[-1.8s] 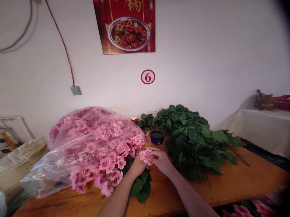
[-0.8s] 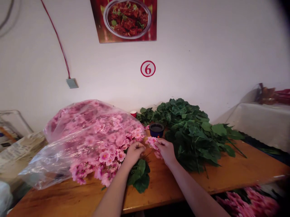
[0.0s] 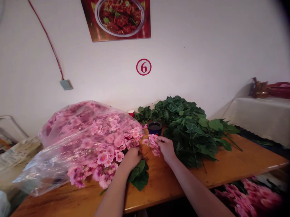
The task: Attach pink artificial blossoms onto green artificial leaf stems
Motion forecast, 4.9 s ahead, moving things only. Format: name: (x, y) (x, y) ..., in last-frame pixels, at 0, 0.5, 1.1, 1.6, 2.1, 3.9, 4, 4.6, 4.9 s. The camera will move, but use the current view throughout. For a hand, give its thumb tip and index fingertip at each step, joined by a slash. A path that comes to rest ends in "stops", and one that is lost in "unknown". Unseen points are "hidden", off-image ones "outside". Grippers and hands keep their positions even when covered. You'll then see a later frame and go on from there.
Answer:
pink artificial blossom: (154, 140) (153, 140) (155, 133) (154, 122) (156, 123) (150, 141) (150, 141) (150, 142) (150, 143)
right hand: (155, 139)/(154, 138) (155, 139)/(154, 139) (157, 133)/(157, 131) (158, 122)/(156, 122) (159, 123)/(157, 123) (152, 141)/(153, 144) (152, 141)/(152, 143) unknown

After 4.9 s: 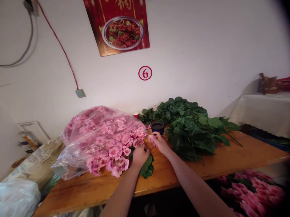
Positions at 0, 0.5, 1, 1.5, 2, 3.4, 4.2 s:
left hand: (147, 149)/(146, 151) (147, 150)/(147, 152) (147, 151)/(148, 152) (146, 150)/(147, 152) (150, 152)/(148, 153) (154, 155)/(152, 155) (151, 155)/(151, 155)

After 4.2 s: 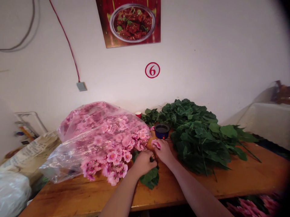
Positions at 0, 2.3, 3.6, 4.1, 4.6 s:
left hand: (154, 162)/(154, 161) (157, 159)/(158, 154) (158, 162)/(158, 159) (157, 161)/(158, 160) (155, 159)/(158, 157)
right hand: (156, 146)/(154, 142) (155, 145)/(153, 145) (155, 143)/(153, 141) (154, 145)/(151, 148) unknown

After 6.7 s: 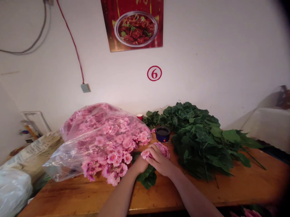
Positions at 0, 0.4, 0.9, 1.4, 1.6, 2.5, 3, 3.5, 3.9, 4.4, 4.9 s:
pink artificial blossom: (146, 154) (146, 155) (147, 154) (153, 145) (162, 138) (161, 127) (160, 127) (163, 127) (164, 128) (163, 140) (166, 156)
left hand: (154, 158)/(158, 152) (153, 157)/(157, 153) (154, 157)/(157, 152) (156, 161)/(157, 157) (155, 161)/(156, 159) (154, 163)/(156, 163) stops
right hand: (148, 157)/(144, 155) (151, 154)/(145, 154) (151, 155)/(145, 157) (156, 146)/(154, 147) (164, 137)/(162, 137) (163, 127)/(163, 129) (163, 127)/(162, 130) (165, 127)/(165, 130) (165, 128)/(166, 131) (164, 139)/(164, 141) (166, 154)/(167, 155)

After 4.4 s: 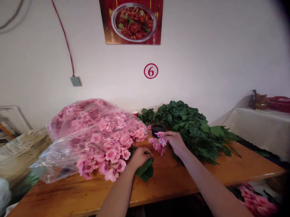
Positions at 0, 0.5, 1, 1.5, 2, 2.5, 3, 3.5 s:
pink artificial blossom: (161, 136) (164, 151) (164, 152) (164, 152) (164, 153) (165, 155) (163, 152) (162, 152)
left hand: (152, 155)/(152, 157) (153, 158)/(153, 158) (153, 160)/(153, 160) stops
right hand: (162, 135)/(161, 137) (164, 149)/(164, 150) (164, 150)/(164, 151) (164, 149)/(164, 150) (164, 149)/(164, 151) (162, 151)/(162, 148) (158, 157)/(157, 148) (157, 156)/(156, 154)

